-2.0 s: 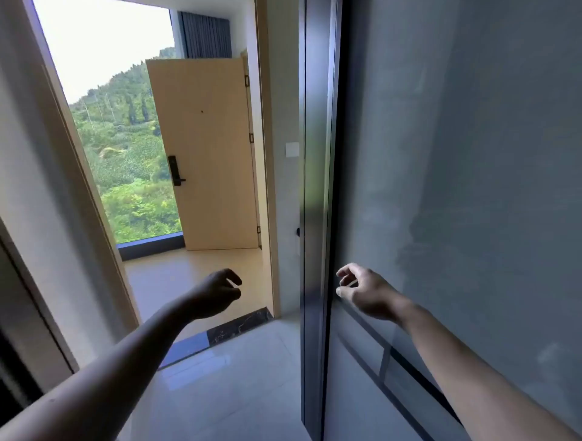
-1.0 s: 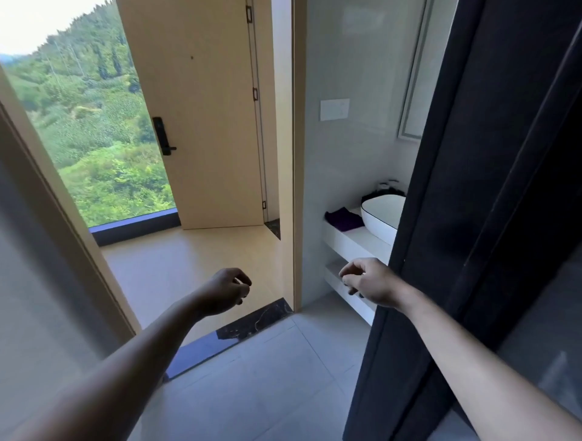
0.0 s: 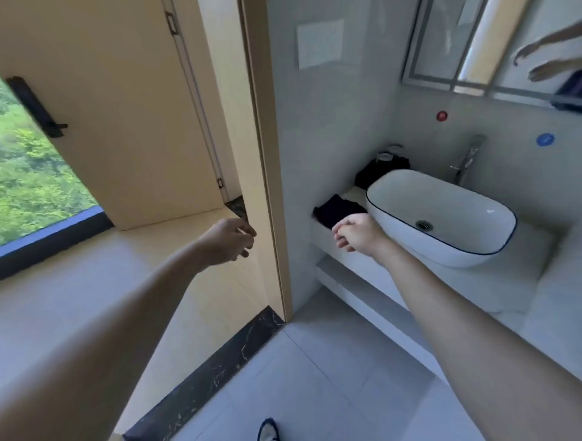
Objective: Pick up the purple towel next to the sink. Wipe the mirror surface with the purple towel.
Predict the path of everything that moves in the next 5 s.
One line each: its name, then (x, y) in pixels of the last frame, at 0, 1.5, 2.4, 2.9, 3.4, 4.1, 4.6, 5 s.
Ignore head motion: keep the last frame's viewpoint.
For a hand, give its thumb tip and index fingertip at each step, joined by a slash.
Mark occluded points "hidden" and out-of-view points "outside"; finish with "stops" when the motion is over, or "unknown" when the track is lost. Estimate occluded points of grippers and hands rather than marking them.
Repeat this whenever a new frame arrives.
purple towel: (337, 211) (337, 211) (339, 217) (344, 195) (384, 156) (457, 156) (492, 128) (529, 88)
left hand: (248, 240)/(254, 239) (338, 197)/(337, 197) (331, 222)/(333, 220) (340, 182)/(344, 179) (400, 124)/(403, 124) (459, 115)/(461, 114) (480, 104)/(482, 104) outside/(553, 26)
right hand: (345, 231)/(336, 237) (376, 200)/(373, 199) (347, 243)/(345, 233) (357, 186)/(358, 185) (397, 157)/(392, 161) (514, 125)/(511, 126) (564, 71)/(557, 70) outside

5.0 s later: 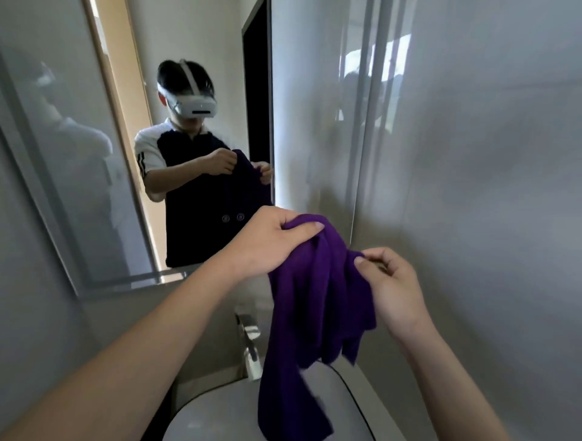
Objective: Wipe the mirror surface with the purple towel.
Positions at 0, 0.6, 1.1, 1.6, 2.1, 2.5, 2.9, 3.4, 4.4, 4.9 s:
purple towel: (314, 309) (299, 320) (318, 254) (319, 188) (315, 155) (314, 134) (309, 123) (340, 128) (330, 89) (329, 123)
left hand: (319, 225)/(307, 251) (325, 220)/(336, 226) (346, 165)/(351, 174) (309, 99)/(295, 106) (294, 73)/(282, 42) (277, 71)/(281, 29) (275, 71)/(279, 28) (274, 69)/(276, 32) (272, 69)/(276, 30) (271, 68)/(263, 21)
right hand: (357, 258)/(355, 260) (306, 288)/(314, 240) (309, 239)/(318, 192) (305, 148)/(310, 112) (290, 125)/(290, 86) (298, 91)/(299, 45) (293, 56)/(303, 9) (336, 76)/(335, 32) outside (318, 84)/(307, 42)

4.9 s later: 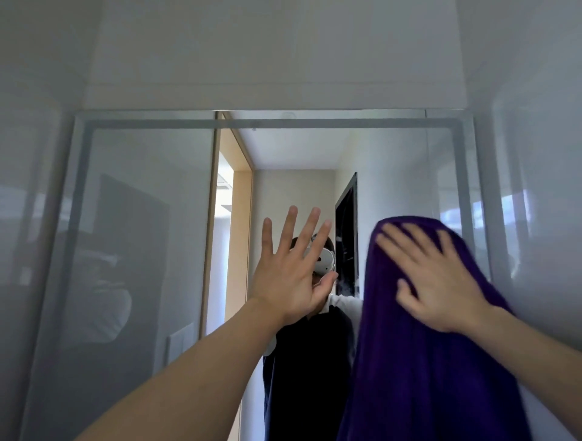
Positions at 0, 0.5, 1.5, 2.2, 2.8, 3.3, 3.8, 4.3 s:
purple towel: (427, 346) (443, 331) (329, 330) (300, 321) (348, 353) (285, 361) (301, 360) (419, 327)
left hand: (331, 270)/(322, 222) (272, 263)/(260, 214) (264, 273)/(254, 226) (266, 267)/(252, 223) (266, 273)/(248, 221) (256, 275)/(211, 218) (258, 278)/(209, 220) (260, 279)/(210, 216)
right hand: (402, 286)/(380, 237) (413, 247)/(413, 202) (312, 282)/(286, 231) (284, 268)/(258, 216) (342, 312)/(303, 256) (274, 310)/(241, 255) (297, 308)/(254, 259) (362, 245)/(354, 180)

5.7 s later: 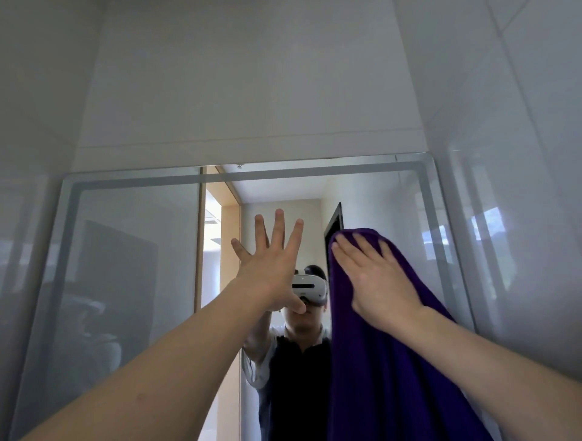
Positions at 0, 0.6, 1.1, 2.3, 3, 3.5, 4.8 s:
purple towel: (393, 350) (421, 330) (401, 338) (440, 292) (441, 302) (454, 298) (423, 327)
left hand: (305, 308)/(297, 218) (306, 306)/(297, 219) (312, 302)/(301, 218) (319, 283)/(317, 192) (322, 284)/(317, 190) (321, 285)/(317, 190) (321, 283)/(314, 194)
right hand: (357, 299)/(335, 242) (403, 257)/(389, 209) (382, 281)/(351, 227) (415, 195)/(416, 154) (417, 196)/(428, 167) (413, 206)/(424, 160) (390, 236)/(399, 186)

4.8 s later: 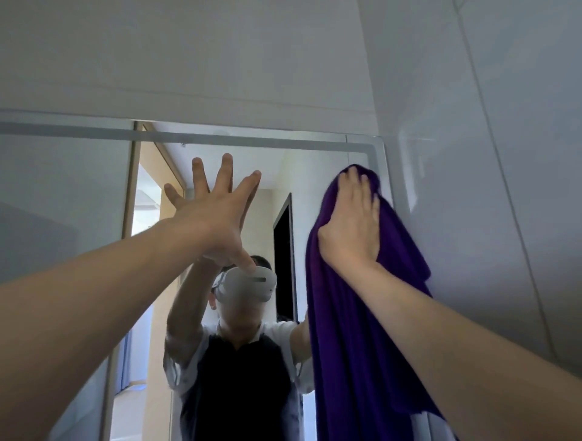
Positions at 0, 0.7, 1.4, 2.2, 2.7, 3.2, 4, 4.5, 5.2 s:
purple towel: (364, 318) (347, 335) (326, 355) (384, 312) (390, 402) (395, 389) outside (419, 440) outside
left hand: (257, 270)/(256, 167) (255, 273)/(256, 169) (255, 272)/(254, 174) (258, 300)/(255, 181) (256, 300)/(255, 191) (251, 290)/(251, 203) (251, 293)/(252, 204) stops
right hand: (337, 221)/(349, 166) (310, 261)/(305, 201) (301, 320)/(299, 252) (363, 203)/(374, 155) (383, 334)/(380, 272) (384, 309)/(385, 245) (384, 352)/(384, 280) (393, 335)/(391, 274) (394, 310)/(392, 262)

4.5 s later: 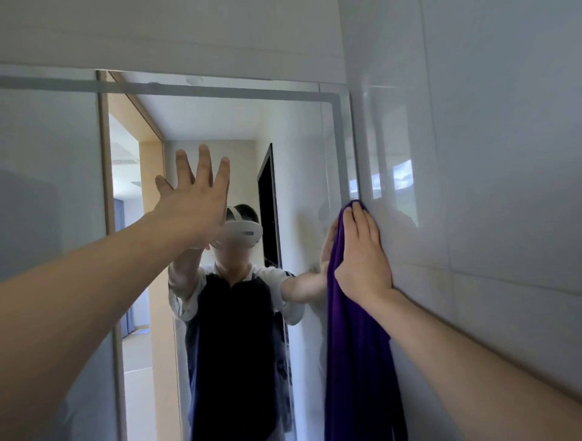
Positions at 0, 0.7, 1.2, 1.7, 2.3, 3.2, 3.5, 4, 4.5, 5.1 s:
purple towel: (362, 336) (362, 341) (362, 341) (363, 346) (367, 339) (370, 350) (368, 341) (373, 354) stops
left hand: (231, 236)/(223, 154) (229, 235)/(222, 154) (230, 232)/(222, 154) (233, 236)/(232, 159) (274, 302)/(298, 227) (262, 299)/(294, 227) stops
right hand: (350, 264)/(350, 215) (351, 244)/(352, 204) (346, 251)/(349, 213) (349, 259)/(348, 219) (354, 257)/(349, 208) (365, 265)/(346, 223) (360, 262)/(350, 206) (365, 263)/(347, 226) (365, 264)/(347, 215) (363, 257)/(350, 225)

